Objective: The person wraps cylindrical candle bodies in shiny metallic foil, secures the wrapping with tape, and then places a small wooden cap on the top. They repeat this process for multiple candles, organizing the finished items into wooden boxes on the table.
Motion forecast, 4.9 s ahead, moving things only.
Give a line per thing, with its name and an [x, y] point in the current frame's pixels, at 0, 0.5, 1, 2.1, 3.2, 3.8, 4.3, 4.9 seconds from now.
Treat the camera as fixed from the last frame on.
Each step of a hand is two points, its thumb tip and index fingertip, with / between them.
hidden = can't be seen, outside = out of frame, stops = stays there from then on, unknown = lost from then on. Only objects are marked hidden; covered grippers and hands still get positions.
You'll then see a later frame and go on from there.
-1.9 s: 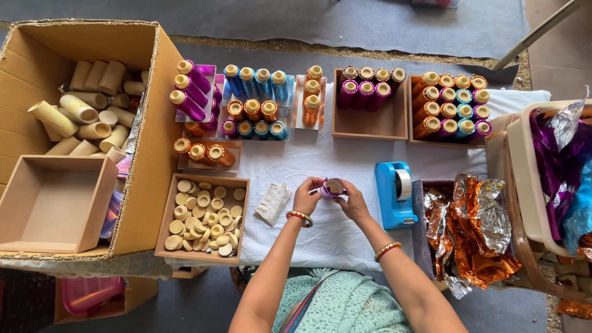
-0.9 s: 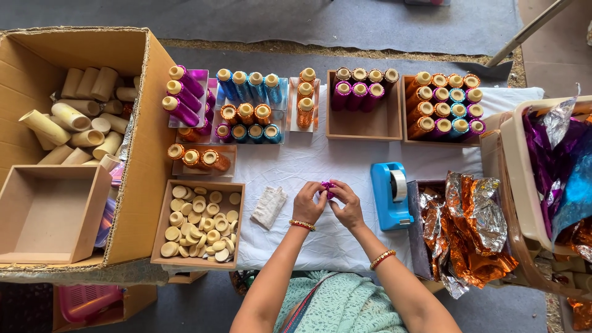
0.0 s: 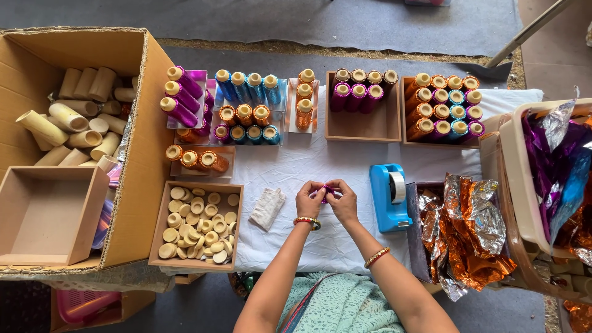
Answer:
purple foil-wrapped cylinder: [326, 191] [324, 192] [320, 192] [324, 192] [316, 155] stops
left hand: [323, 189]/[323, 186] [320, 190]/[320, 186] [324, 193]/[320, 185] [327, 195]/[321, 183] [275, 207]/[276, 209] [224, 215]/[231, 217] [181, 237]/[186, 236] [212, 192]/[211, 191]
right hand: [326, 191]/[326, 184] [327, 189]/[325, 185] [325, 188]/[323, 184] [327, 201]/[324, 182] [313, 165]/[318, 143] [331, 217]/[327, 199] [333, 216]/[327, 204] [305, 229]/[291, 223]

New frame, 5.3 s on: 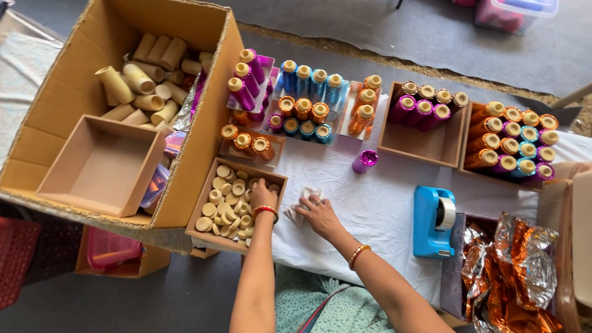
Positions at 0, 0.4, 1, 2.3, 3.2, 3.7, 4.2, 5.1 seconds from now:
small white cloth: [304, 203] [348, 197] [362, 202] [378, 207] [397, 204] [395, 204] [387, 215] [399, 222]
round wooden cap: hidden [298, 188] hidden hidden [374, 201] hidden hidden [364, 204]
left hand: [275, 189]/[265, 183] [296, 187]/[295, 181] [340, 196]/[349, 191] [341, 189]/[353, 185] [374, 202]/[370, 197] [359, 195]/[364, 191] [355, 198]/[364, 191] [362, 188]/[371, 177]
right hand: [311, 217]/[295, 208] [343, 204]/[344, 197] [350, 213]/[348, 207] [362, 217]/[358, 203] [390, 203]/[383, 194] [377, 215]/[377, 205] [368, 221]/[367, 216] [390, 205]/[383, 201]

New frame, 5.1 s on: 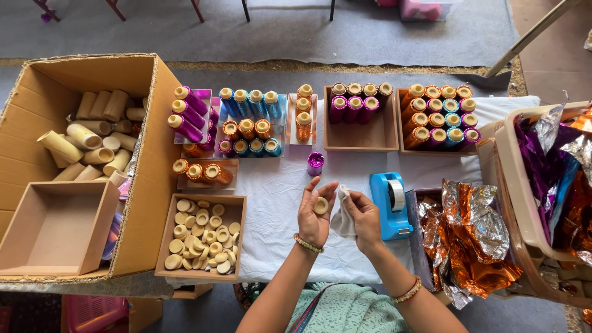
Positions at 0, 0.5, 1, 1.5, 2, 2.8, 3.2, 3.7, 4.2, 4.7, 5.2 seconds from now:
small white cloth: [342, 214] [338, 195] [328, 199] [327, 194] [332, 197] [334, 194] [328, 196] [345, 192] [323, 208] stops
left hand: [314, 191]/[321, 178] [331, 200]/[336, 198] [329, 205]/[328, 199] [327, 203]/[326, 199] [329, 203]/[326, 199] [330, 200]/[330, 197] [322, 207]/[321, 196] [311, 218]/[310, 210] [325, 218]/[320, 206] stops
right hand: [344, 200]/[338, 198] [343, 204]/[339, 192] [331, 212]/[330, 198] [331, 207]/[330, 193] [333, 206]/[332, 192] [336, 203]/[335, 190] [331, 207]/[330, 195] [345, 199]/[343, 192] [329, 213]/[326, 209] stops

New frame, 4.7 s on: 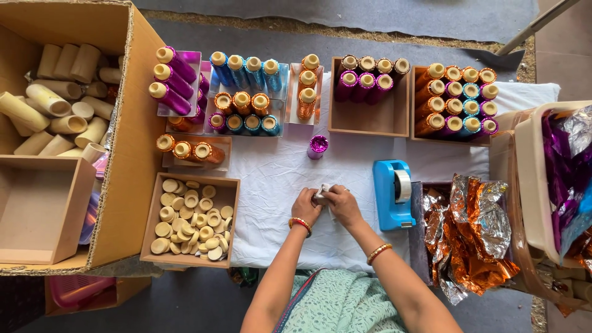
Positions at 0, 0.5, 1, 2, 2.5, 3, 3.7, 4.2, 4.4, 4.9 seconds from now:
small white cloth: [322, 194] [320, 194] [325, 195] [322, 202] [329, 193] [327, 195] [330, 176] [323, 182] [325, 204] [325, 185]
round wooden cap: hidden hidden [319, 198] [320, 188] [324, 183] [323, 182] [320, 185] [317, 186] [324, 183] hidden
left hand: [322, 205]/[319, 193] [321, 205]/[317, 190] [322, 205]/[318, 193] [318, 187]/[314, 185] [324, 188]/[322, 179] [320, 186]/[320, 176] [311, 179]/[319, 173] [316, 183]/[320, 175] [322, 188]/[322, 175] [315, 182]/[325, 181]
right hand: [326, 199]/[323, 195] [324, 201]/[321, 197] [327, 193]/[325, 186] [326, 194]/[323, 189] [331, 187]/[330, 178] [329, 188]/[328, 178] [335, 187]/[331, 179] [327, 192]/[323, 185] [325, 188]/[320, 185] [334, 194]/[326, 189]

